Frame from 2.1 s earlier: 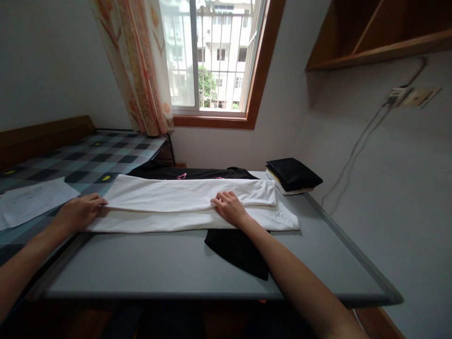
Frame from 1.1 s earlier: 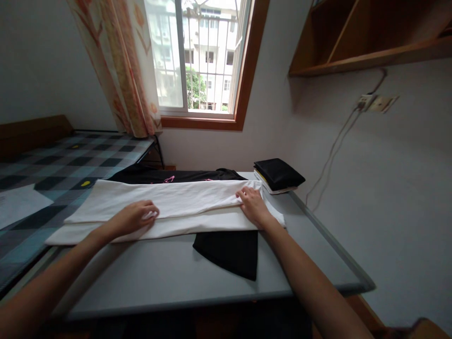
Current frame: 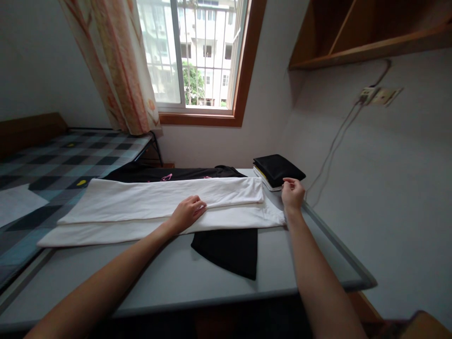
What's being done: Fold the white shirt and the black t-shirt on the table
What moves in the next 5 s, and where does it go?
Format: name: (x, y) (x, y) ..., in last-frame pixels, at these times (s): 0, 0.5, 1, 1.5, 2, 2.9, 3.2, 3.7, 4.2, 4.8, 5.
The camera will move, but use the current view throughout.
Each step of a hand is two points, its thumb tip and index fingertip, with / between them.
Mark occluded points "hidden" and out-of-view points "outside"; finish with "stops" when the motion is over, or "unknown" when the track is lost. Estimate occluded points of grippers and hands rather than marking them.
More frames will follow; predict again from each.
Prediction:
left hand: (205, 208)/(206, 209) (205, 209)/(207, 208) (205, 209)/(207, 209) (205, 209)/(207, 208) (205, 208)/(207, 208) (205, 209)/(207, 208) (204, 208)/(207, 208) (204, 208)/(208, 206) (197, 201)/(201, 197) (191, 199)/(186, 184) (191, 199)/(186, 184)
right hand: (286, 183)/(283, 180) (284, 182)/(282, 180) (266, 189)/(266, 189) (253, 199)/(254, 202) (252, 196)/(255, 201) (262, 207)/(257, 201) (262, 200)/(259, 199) (262, 198)/(262, 199) (256, 191)/(256, 188) (248, 190)/(252, 183) (248, 187)/(251, 179)

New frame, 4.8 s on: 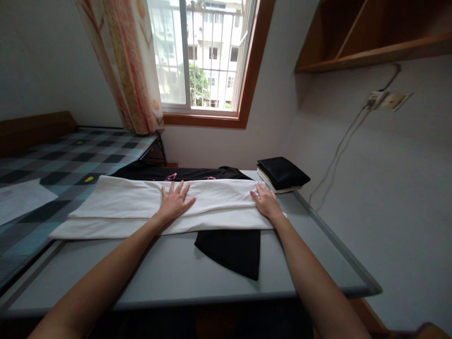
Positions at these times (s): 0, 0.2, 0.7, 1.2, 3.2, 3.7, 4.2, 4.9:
white shirt: (177, 206) (177, 207) (179, 205) (183, 206) (183, 205) (205, 204) stops
left hand: (195, 198)/(190, 183) (195, 198)/(190, 183) (195, 199)/(190, 184) (155, 204)/(156, 193) unknown
right hand: (251, 192)/(255, 184) (251, 189)/(254, 181) (251, 185)/(257, 180) (263, 206)/(258, 201) (268, 194)/(262, 195) (261, 197)/(255, 198) stops

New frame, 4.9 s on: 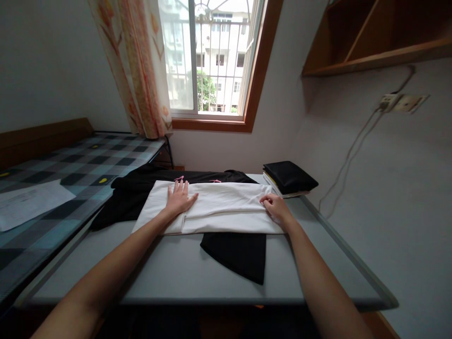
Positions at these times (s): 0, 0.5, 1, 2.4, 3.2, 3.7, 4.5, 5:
white shirt: (212, 207) (213, 206) (212, 207) (213, 207) (214, 206) (213, 207) (195, 206) (197, 206)
left hand: (196, 193)/(187, 181) (191, 197)/(188, 190) (187, 200)/(185, 195) (191, 203)/(189, 195) (194, 201)/(196, 198) (194, 201)/(196, 199) (214, 198)/(211, 188) (222, 213)/(219, 207)
right hand: (265, 202)/(260, 203) (264, 202)/(259, 204) (264, 202)/(259, 203) (258, 197)/(259, 192) (270, 198)/(275, 205) (271, 207)/(274, 209) (213, 198)/(214, 201) (223, 182)/(225, 183)

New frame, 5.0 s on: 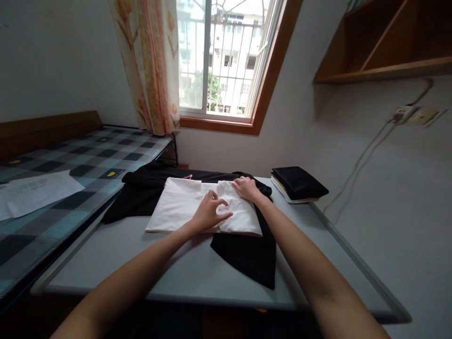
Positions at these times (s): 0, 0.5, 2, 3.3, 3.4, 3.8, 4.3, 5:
left hand: (232, 215)/(230, 209) (230, 231)/(234, 229) (202, 205)/(200, 192) (205, 203)/(205, 205) (205, 203)/(206, 205) (208, 198)/(207, 196) (198, 190)/(191, 182) (223, 233)/(229, 227)
right hand: (233, 184)/(234, 185) (226, 182)/(231, 187) (242, 191)/(239, 190) (242, 197)/(238, 199) (242, 197)/(238, 199) (242, 197)/(238, 199) (242, 198)/(239, 199) (223, 183)/(223, 184)

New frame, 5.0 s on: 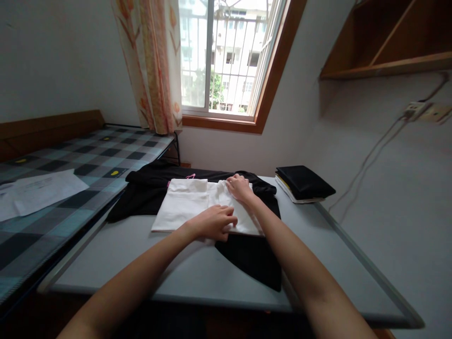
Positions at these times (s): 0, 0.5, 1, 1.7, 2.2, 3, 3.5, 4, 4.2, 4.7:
left hand: (227, 233)/(233, 227) (221, 229)/(227, 228) (218, 203)/(215, 205) (208, 205)/(209, 198) (208, 204)/(212, 200) (216, 205)/(213, 200) (208, 205)/(211, 199) (222, 208)/(219, 206) (231, 234)/(231, 224) (226, 234)/(231, 232)
right hand: (226, 183)/(226, 183) (223, 179)/(223, 180) (222, 186)/(220, 181) (247, 194)/(247, 190) (246, 196)/(248, 190) (246, 196)/(247, 190) (246, 197)/(247, 190) (245, 195)/(246, 188) (233, 187)/(231, 185) (219, 181)/(218, 182)

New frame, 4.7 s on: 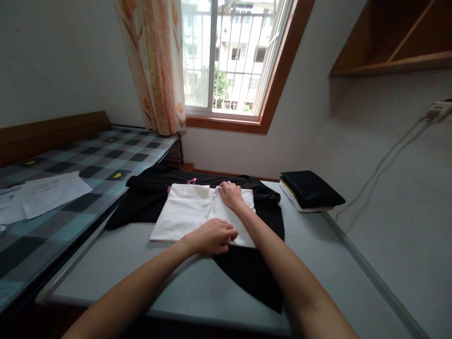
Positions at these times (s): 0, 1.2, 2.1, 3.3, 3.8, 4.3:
left hand: (226, 245)/(231, 243) (229, 228)/(234, 211) stops
right hand: (220, 187)/(219, 187) (248, 207)/(250, 212) (248, 207)/(249, 205) stops

